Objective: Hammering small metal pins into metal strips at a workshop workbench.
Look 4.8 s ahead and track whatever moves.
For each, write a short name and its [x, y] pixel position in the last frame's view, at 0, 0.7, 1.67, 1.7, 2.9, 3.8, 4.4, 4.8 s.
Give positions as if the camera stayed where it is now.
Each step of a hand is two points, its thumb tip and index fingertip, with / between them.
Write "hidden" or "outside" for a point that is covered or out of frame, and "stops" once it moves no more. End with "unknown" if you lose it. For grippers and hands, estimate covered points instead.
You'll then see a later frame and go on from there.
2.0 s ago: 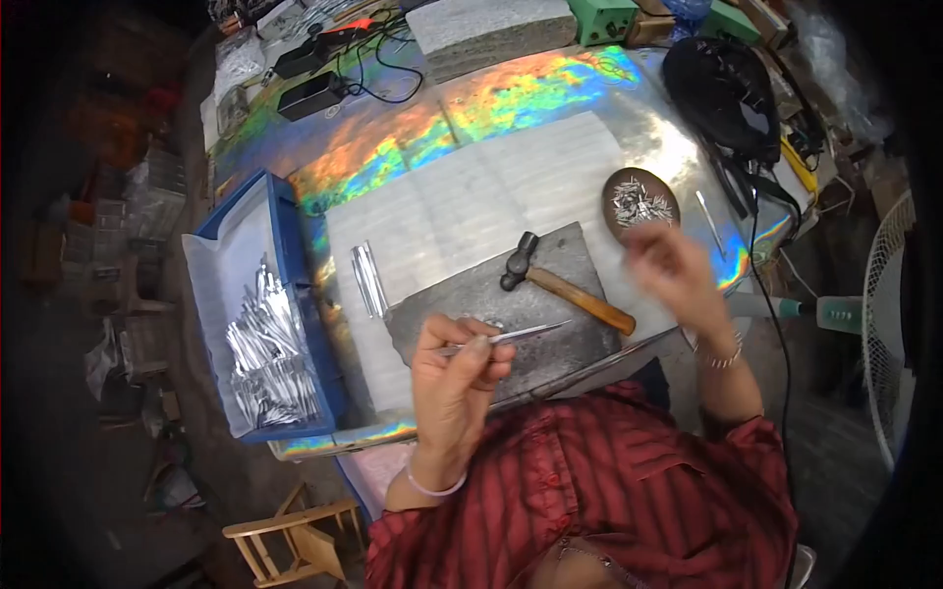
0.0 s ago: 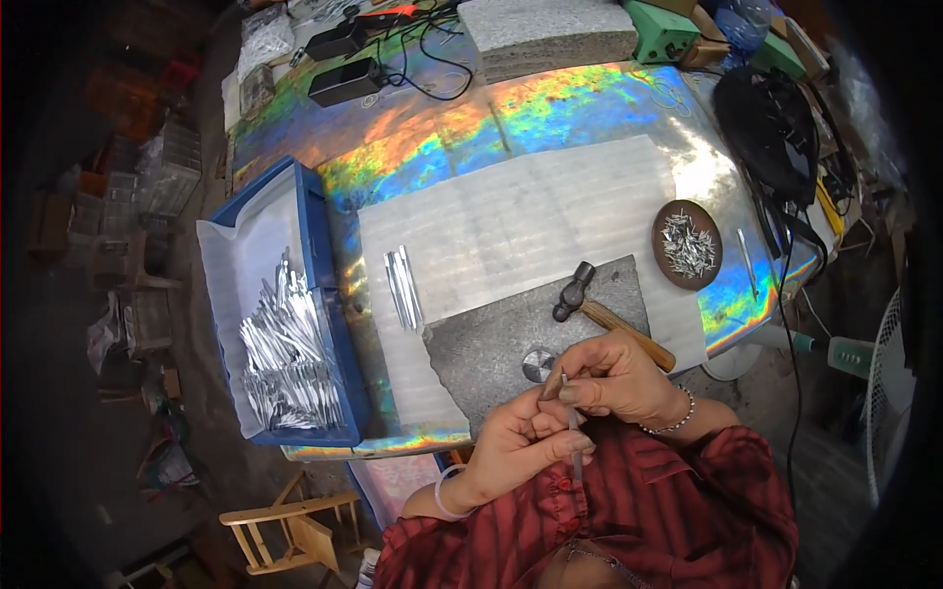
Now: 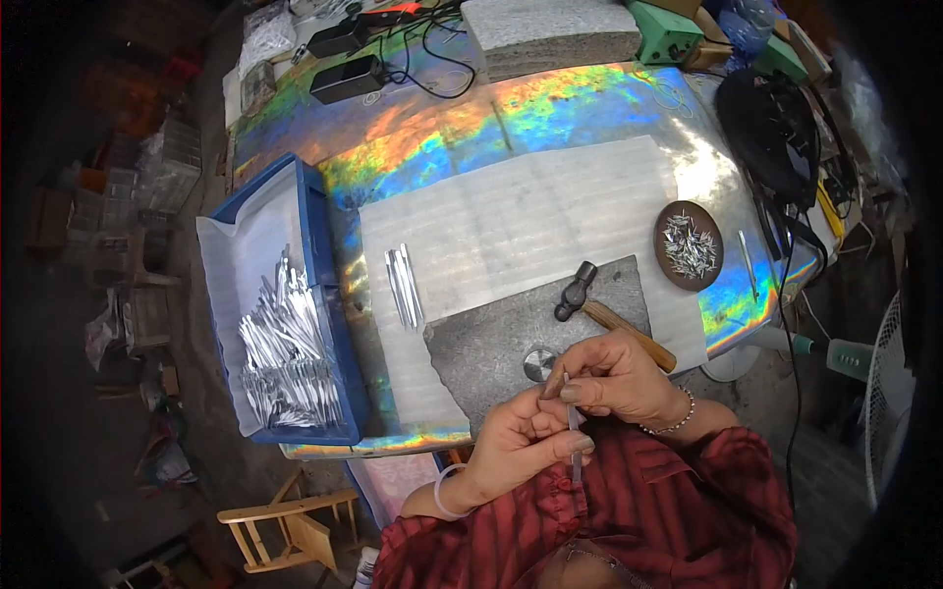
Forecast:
ball-peen hammer with wooden handle: [604, 317] [604, 317] [604, 317] [604, 317] [604, 310] [641, 312] [632, 307] [618, 308]
silver metal strip: [572, 427] [563, 417] [533, 425] [533, 425] [407, 281] hidden hidden hidden
left hand: [575, 438]/[577, 411] [567, 429]/[582, 401] [549, 436]/[534, 421] [547, 436]/[534, 420] [401, 272]/[386, 268] [288, 246]/[286, 238] [297, 263]/[291, 264] [290, 272]/[283, 257]
right hand: [566, 391]/[553, 390] [552, 396]/[561, 390] [525, 382]/[530, 382] [525, 380]/[528, 381] [634, 325]/[634, 290] [634, 325]/[638, 313] [629, 321]/[637, 315] [620, 322]/[624, 310]

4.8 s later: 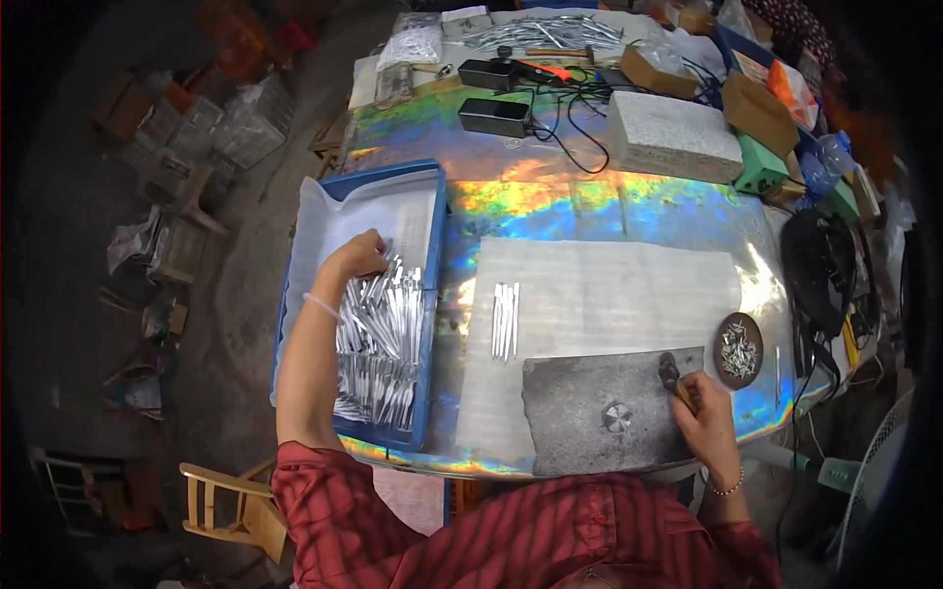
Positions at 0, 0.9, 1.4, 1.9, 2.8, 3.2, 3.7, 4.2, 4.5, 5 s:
ball-peen hammer with wooden handle: [681, 390] [679, 393] [706, 397] [738, 346] [747, 372] [702, 405] [695, 408] [689, 412] [687, 409] [678, 412]
silver metal strip: hidden hidden hidden [590, 414] [569, 410] [618, 404] [622, 404] [608, 413] [604, 414] [567, 408]
small bunch of silver metal strips: [389, 259] [627, 254] [641, 289] stops
left hand: [384, 268]/[379, 252] [596, 268]/[609, 252] [638, 281]/[632, 265] [600, 415]/[605, 404] [591, 430]/[600, 418] [628, 421]/[636, 412] [628, 420]/[635, 412] [633, 432]/[634, 422] [620, 432]/[624, 424] [594, 420]/[596, 414]
right hand: [680, 401]/[686, 392] [677, 404]/[685, 393] [701, 408]/[704, 401] [738, 358]/[745, 346] [729, 382]/[726, 376] [674, 428]/[663, 417] [661, 440]/[661, 422] [658, 442]/[658, 426] [662, 435]/[654, 420] [654, 431]/[654, 415]

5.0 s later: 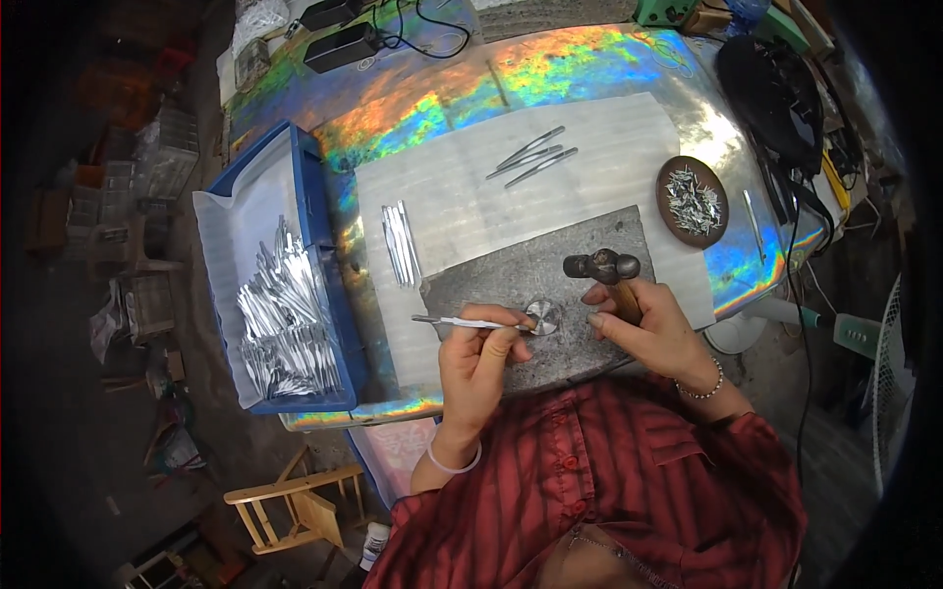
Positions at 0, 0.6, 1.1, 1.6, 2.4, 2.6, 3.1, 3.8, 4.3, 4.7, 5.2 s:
ball-peen hammer with wooden handle: [619, 292] [614, 290] [612, 289] [583, 367] [626, 382] [628, 388] [734, 554] [630, 299] [604, 261] stops
silver metal strip: [471, 322] [486, 331] [487, 333] [511, 334] [550, 336] [555, 334] [548, 340] [441, 330] [456, 300] [484, 279] [514, 313]
silver metal strip with pointed tip: [754, 224] [754, 224] [754, 224] [754, 224] [754, 224] [754, 224] [754, 224] [754, 224] [754, 224] [747, 204] [744, 222]
left hand: [509, 327]/[510, 319] [522, 328]/[522, 322] [522, 330]/[524, 323] [540, 348]/[550, 329] [536, 338]/[546, 330] [536, 338]/[549, 329] [538, 334]/[549, 329] [484, 339]/[497, 328] [492, 310]/[482, 283] [509, 286]/[507, 267] [534, 319]/[525, 283]
right hand: [596, 321]/[594, 301] [593, 323]/[593, 304] [594, 323]/[592, 304] [582, 395]/[564, 342] [657, 407]/[637, 354] [660, 409]/[641, 364] [686, 458]/[685, 423] [661, 335]/[653, 286] [715, 236]/[724, 209] [746, 202]/[753, 197] [749, 226]/[747, 209]

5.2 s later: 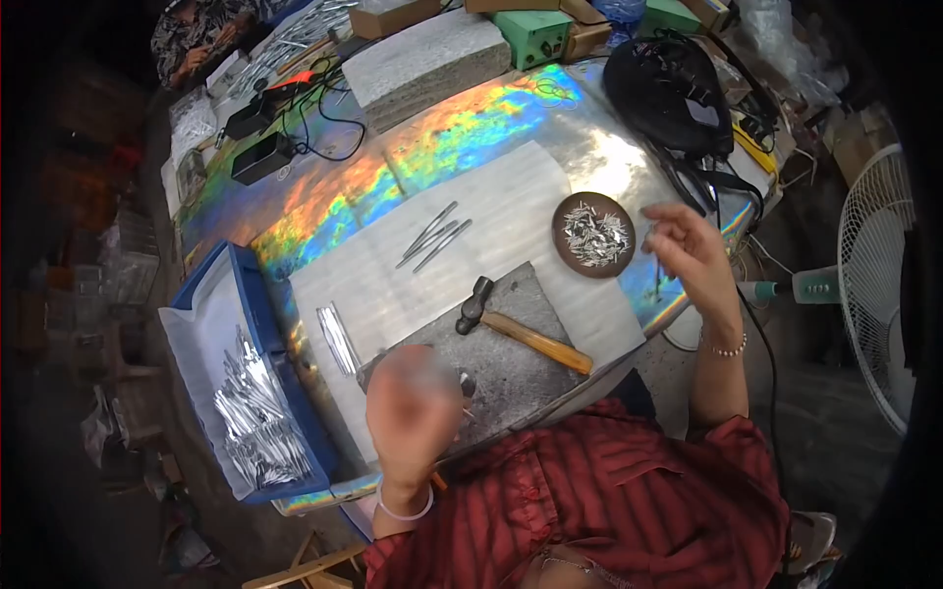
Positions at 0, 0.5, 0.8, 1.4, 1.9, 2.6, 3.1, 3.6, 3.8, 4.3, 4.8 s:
silver metal strip: [427, 386] [480, 388] [489, 401] [491, 398] [493, 398] [501, 387] [514, 397] stops
silver metal strip with pointed tip: [651, 239] [491, 379] [479, 391] [480, 394] [486, 403] [494, 396] [505, 405] [508, 415] [502, 414] [501, 418] [500, 421]
left hand: [445, 388]/[433, 358] [485, 400]/[482, 375] [489, 412]/[484, 392] [493, 412]/[495, 402] [500, 375]/[501, 377] [513, 355]/[502, 371] [532, 368]/[512, 385] [524, 374]/[513, 387] [516, 380]/[513, 385] [500, 369]/[503, 376] [501, 370]/[510, 376]
right hand: [656, 241]/[651, 225] [502, 387]/[499, 372] [486, 400]/[491, 382] [493, 400]/[505, 389] [485, 344]/[508, 346] [495, 321]/[514, 329] [521, 333]/[534, 342] [511, 336]/[524, 346] [497, 341]/[514, 349] stops

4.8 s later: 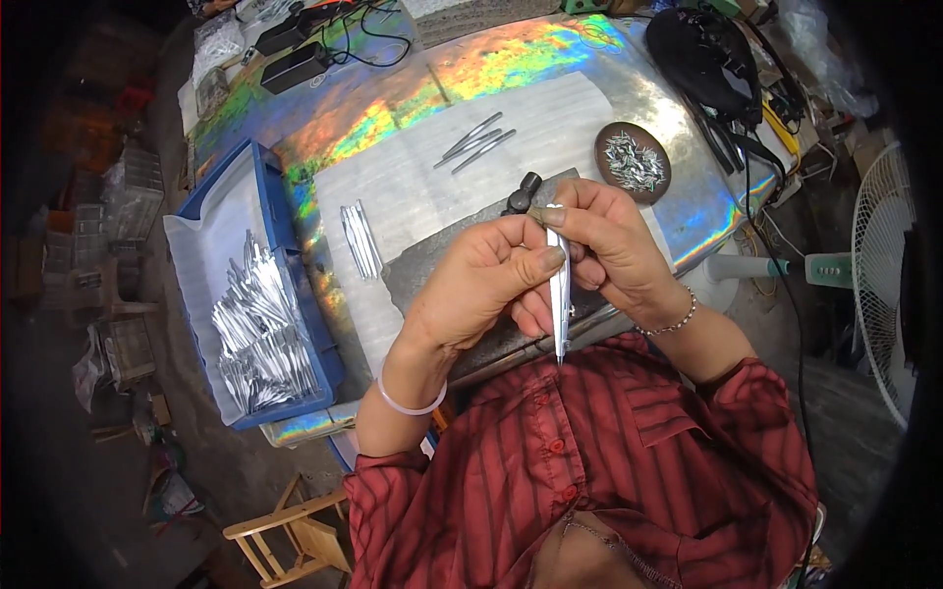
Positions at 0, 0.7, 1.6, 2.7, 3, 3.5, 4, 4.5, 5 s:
ball-peen hammer with wooden handle: [533, 206] [533, 206] [533, 206] [549, 231] [549, 236] [557, 232] [559, 241] [547, 250] [501, 319]
silver metal strip: [557, 286] [553, 284] [437, 326] [451, 295] [454, 296] [454, 295] [452, 290] [503, 320] [510, 313]
silver metal strip with pointed tip: [566, 286] [561, 283] [685, 168] stops
left hand: [555, 248]/[559, 262] [552, 247]/[549, 264] [462, 318]/[460, 310] [483, 292]/[482, 288] [486, 291]/[487, 290] [486, 290]/[488, 291] [484, 287]/[486, 288] [492, 307]/[501, 289] [514, 318]/[514, 295]
right hand: [554, 211]/[568, 231] [553, 210]/[565, 226] [661, 173]/[666, 159] [572, 272]/[567, 236] [568, 282]/[562, 239] [572, 285]/[563, 251] [571, 287]/[561, 252] [558, 296]/[547, 255] [532, 338]/[513, 309]

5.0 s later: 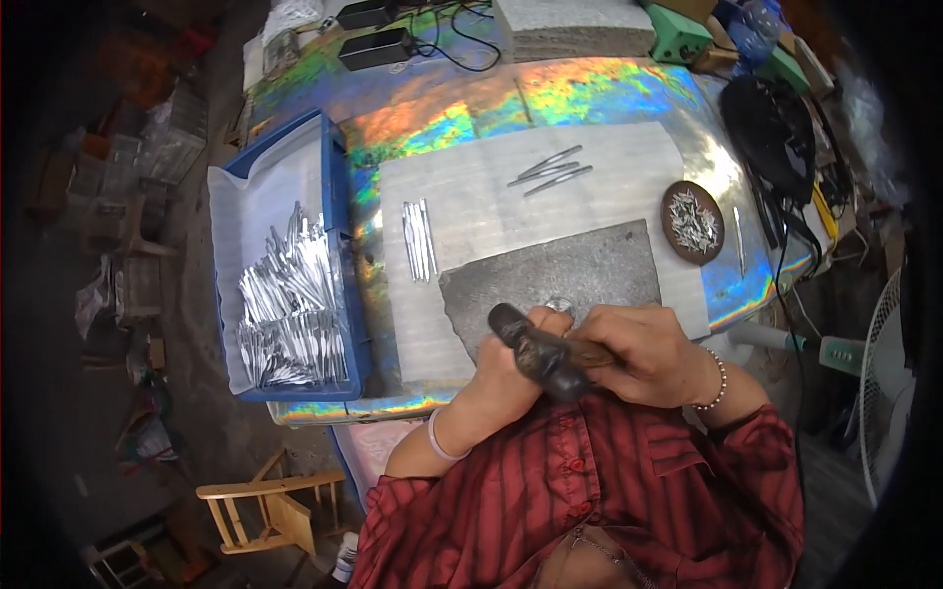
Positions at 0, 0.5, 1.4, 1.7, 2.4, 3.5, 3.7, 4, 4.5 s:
ball-peen hammer with wooden handle: [572, 353] [656, 373] [640, 291] [620, 263] stops
silver metal strip: [562, 344] [571, 338] [476, 310] [497, 288] [545, 295] [606, 332] [606, 333] [614, 322] [609, 321]
silver metal strip with pointed tip: [740, 240] [740, 240] [740, 240] [740, 240] [739, 228] [634, 321] [632, 321] [631, 310] [615, 321]
left hand: [562, 349]/[569, 327] [553, 336]/[565, 326] [520, 323]/[531, 313] [524, 300]/[520, 275] [556, 302]/[553, 283] [600, 343]/[597, 328] [602, 343]/[598, 331] [611, 338]/[606, 331] [624, 305]/[616, 303]
right hand: [587, 374]/[580, 345] [665, 404]/[662, 347] [661, 335]/[658, 286] [648, 299]/[648, 261] [740, 229]/[745, 229] [630, 336]/[636, 322] [628, 339]/[635, 322] [631, 325]/[637, 318] [616, 269]/[635, 277]

